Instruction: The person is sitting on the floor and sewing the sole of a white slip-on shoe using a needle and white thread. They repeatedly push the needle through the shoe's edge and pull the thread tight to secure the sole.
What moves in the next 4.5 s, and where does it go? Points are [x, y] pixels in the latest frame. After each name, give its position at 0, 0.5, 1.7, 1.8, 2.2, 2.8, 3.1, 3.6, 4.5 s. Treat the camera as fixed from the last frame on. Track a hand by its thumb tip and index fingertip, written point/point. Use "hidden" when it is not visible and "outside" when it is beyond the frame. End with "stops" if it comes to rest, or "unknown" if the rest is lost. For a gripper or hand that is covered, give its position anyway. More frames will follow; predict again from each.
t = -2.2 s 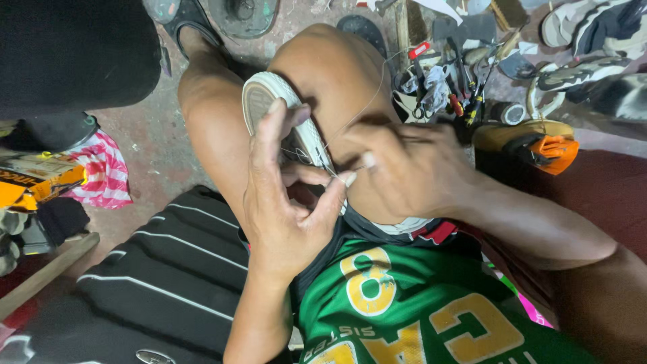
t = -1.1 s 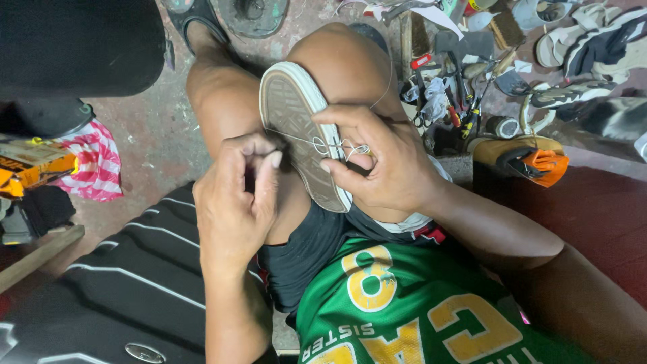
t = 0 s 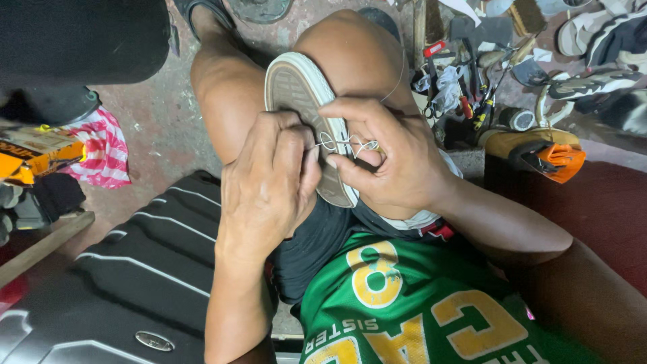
sewing awl with yellow handle: [370, 145] [360, 143] [362, 139] [363, 139] [366, 137] [360, 140] [355, 140] [372, 147] [360, 128]
white thread: [328, 143] [317, 146] [315, 141] [315, 140] [314, 142] [314, 149] [308, 144] [316, 146] [305, 134]
left hand: [316, 150]/[303, 138] [279, 173]/[272, 168] [315, 143]/[302, 136] [311, 145]/[298, 138] [306, 151]/[290, 140] [295, 163]/[288, 159] [301, 159]/[288, 148] [328, 149]/[304, 141] [307, 133]/[259, 148]
right hand: [334, 162]/[329, 107] [326, 160]/[317, 107] [338, 149]/[325, 124] [343, 142]/[336, 132] [348, 141]/[340, 131] [326, 173]/[328, 129] [323, 162]/[321, 128] [335, 157]/[341, 144] [321, 168]/[340, 90]

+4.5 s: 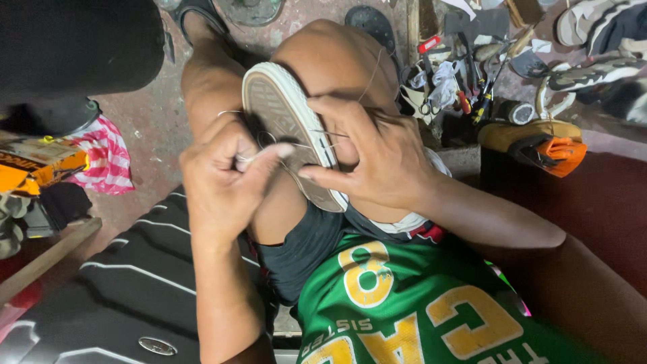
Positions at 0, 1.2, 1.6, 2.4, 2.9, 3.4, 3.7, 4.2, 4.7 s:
white shoe with brown sole: [293, 136] [302, 133] [298, 135] [301, 132] [300, 133] [301, 142] [299, 142] [295, 144] [285, 147]
sewing awl with yellow handle: [342, 135] [370, 109] [383, 83] hidden hidden [343, 143] [337, 139] [355, 134] [366, 133]
white thread: [288, 145] [287, 165] [294, 156] [302, 145] [300, 145] [299, 147] [293, 147] [292, 150] [275, 158]
left hand: [291, 144]/[243, 162] [321, 166]/[273, 176] [297, 161]/[264, 172] [328, 164]/[286, 126] [319, 157]/[283, 127] [322, 159]/[287, 124] [319, 157]/[285, 121] [315, 161]/[283, 122] [294, 177]/[242, 148]
right hand: [307, 177]/[318, 100] [349, 124]/[365, 142] [371, 92]/[375, 120] [360, 149]/[333, 132] [368, 158]/[336, 134] [356, 147]/[337, 138] [353, 139]/[334, 135] [341, 142]/[333, 138] [346, 143]/[342, 140]

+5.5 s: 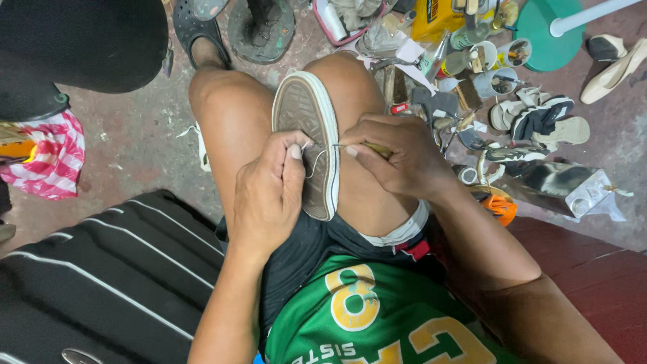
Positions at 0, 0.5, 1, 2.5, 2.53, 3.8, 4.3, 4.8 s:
white shoe with brown sole: [311, 145] [311, 141] [315, 134] [339, 118] [341, 117] [341, 119] [347, 122] [323, 138]
sewing awl with yellow handle: [368, 147] [348, 149] [345, 145] hidden hidden hidden [383, 149] [371, 155]
white thread: [315, 158] [321, 155] [324, 162] [367, 139] [363, 137] [350, 174] [357, 140] [333, 151]
left hand: [296, 148]/[303, 139] [311, 157]/[310, 145] [313, 161]/[313, 152] [355, 147]/[356, 136] [350, 146]/[352, 134] [377, 172]/[341, 84] [342, 161]/[334, 115] [324, 160]/[313, 151]
right hand: [354, 151]/[347, 142] [354, 153]/[350, 147] [355, 154]/[360, 147] [366, 183]/[393, 159] [364, 183]/[385, 153] [545, 94]/[538, 83] [388, 149]/[369, 117] [336, 170]/[342, 128]

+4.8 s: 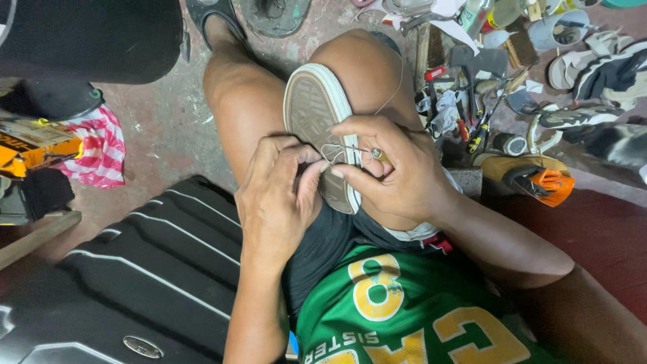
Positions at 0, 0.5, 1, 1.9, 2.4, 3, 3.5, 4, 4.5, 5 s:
white shoe with brown sole: [321, 139] [322, 137] [321, 134] [330, 128] [331, 130] [331, 130] [332, 130] [329, 132] [328, 139] [325, 127]
sewing awl with yellow handle: [375, 154] [375, 152] [373, 150] [372, 145] [377, 147] [407, 161] [375, 132] [453, 105] [405, 114] hidden
white thread: [334, 153] [327, 152] [322, 153] [327, 143] [325, 151] [332, 146] [307, 131] [372, 140] [324, 158] [320, 143]
left hand: [324, 163]/[310, 155] [300, 174]/[291, 173] [304, 168]/[265, 179] [316, 147]/[308, 139] [322, 152]/[288, 178] [322, 138]/[297, 177] [258, 126]/[252, 157] [335, 152]/[299, 144] [328, 160]/[285, 165] [214, 129]/[173, 107]
right hand: [339, 171]/[342, 127] [340, 170]/[340, 127] [341, 166]/[334, 127] [342, 169]/[334, 117] [341, 171]/[338, 121] [378, 207]/[383, 107] [339, 178]/[358, 101] [438, 117]/[433, 140] [391, 118]/[394, 142] [432, 125]/[412, 110]

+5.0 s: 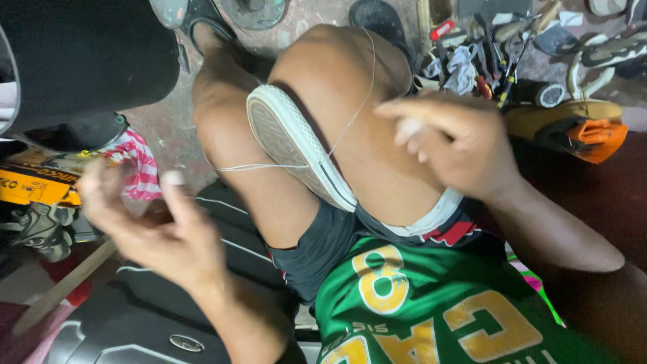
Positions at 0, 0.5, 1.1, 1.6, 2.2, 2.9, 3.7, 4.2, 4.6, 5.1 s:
white shoe with brown sole: [300, 149] [305, 153] [309, 155] [311, 158] [307, 153] [312, 160] [328, 150] [347, 138] [302, 160] [298, 144]
sewing awl with yellow handle: hidden hidden hidden [343, 155] [357, 139] [382, 146] [371, 132] [396, 126] [417, 121] [404, 141]
white thread: [298, 166] [302, 165] [307, 164] [306, 165] [300, 163] [289, 198] [337, 151] [358, 135] [346, 141] [350, 156]
left hand: [193, 176]/[150, 167] [323, 177]/[284, 144] [329, 175]/[287, 155] [330, 173]/[288, 150] [326, 171]/[280, 146] [216, 223]/[233, 222] [324, 160]/[307, 140] [350, 140]/[326, 122] [343, 170]/[287, 148] [336, 156]/[325, 150]
right hand: [413, 125]/[389, 113] [363, 165]/[334, 150] [377, 169]/[344, 151] [361, 153]/[339, 147] [338, 154]/[340, 149] [359, 152]/[361, 151] [384, 141]/[381, 126] [353, 144]/[356, 128] [373, 124]/[411, 113] [359, 168]/[389, 142]

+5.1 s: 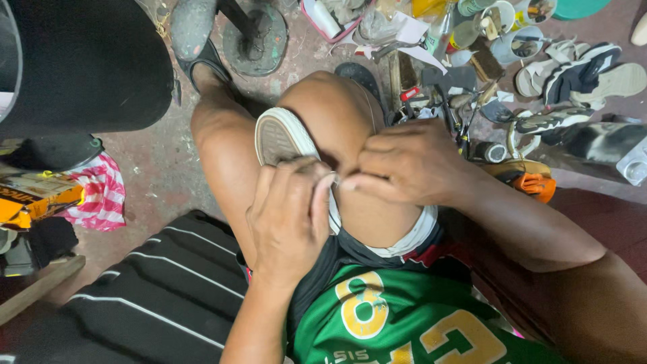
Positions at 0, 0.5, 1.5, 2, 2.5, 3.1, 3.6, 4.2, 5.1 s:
sewing awl with yellow handle: [384, 169] [372, 185] [339, 178] hidden hidden [344, 181] [345, 177] [340, 178] [388, 165]
white thread: [339, 178] [328, 180] [312, 182] [338, 166] [330, 183] [308, 181] [302, 183] [298, 184] [293, 179]
left hand: [328, 176]/[321, 168] [300, 181]/[293, 151] [332, 194]/[319, 132] [339, 195]/[312, 119] [335, 186]/[291, 105] [293, 190]/[277, 182] [287, 198]/[275, 191] [296, 205]/[265, 203] [303, 187]/[275, 177]
right hand: [345, 190]/[373, 169] [353, 197]/[353, 187] [324, 192]/[330, 176] [525, 42]/[523, 43] [362, 170]/[343, 139] [313, 208]/[306, 158] [315, 199]/[309, 156] [313, 200]/[304, 162] [347, 218]/[355, 125]

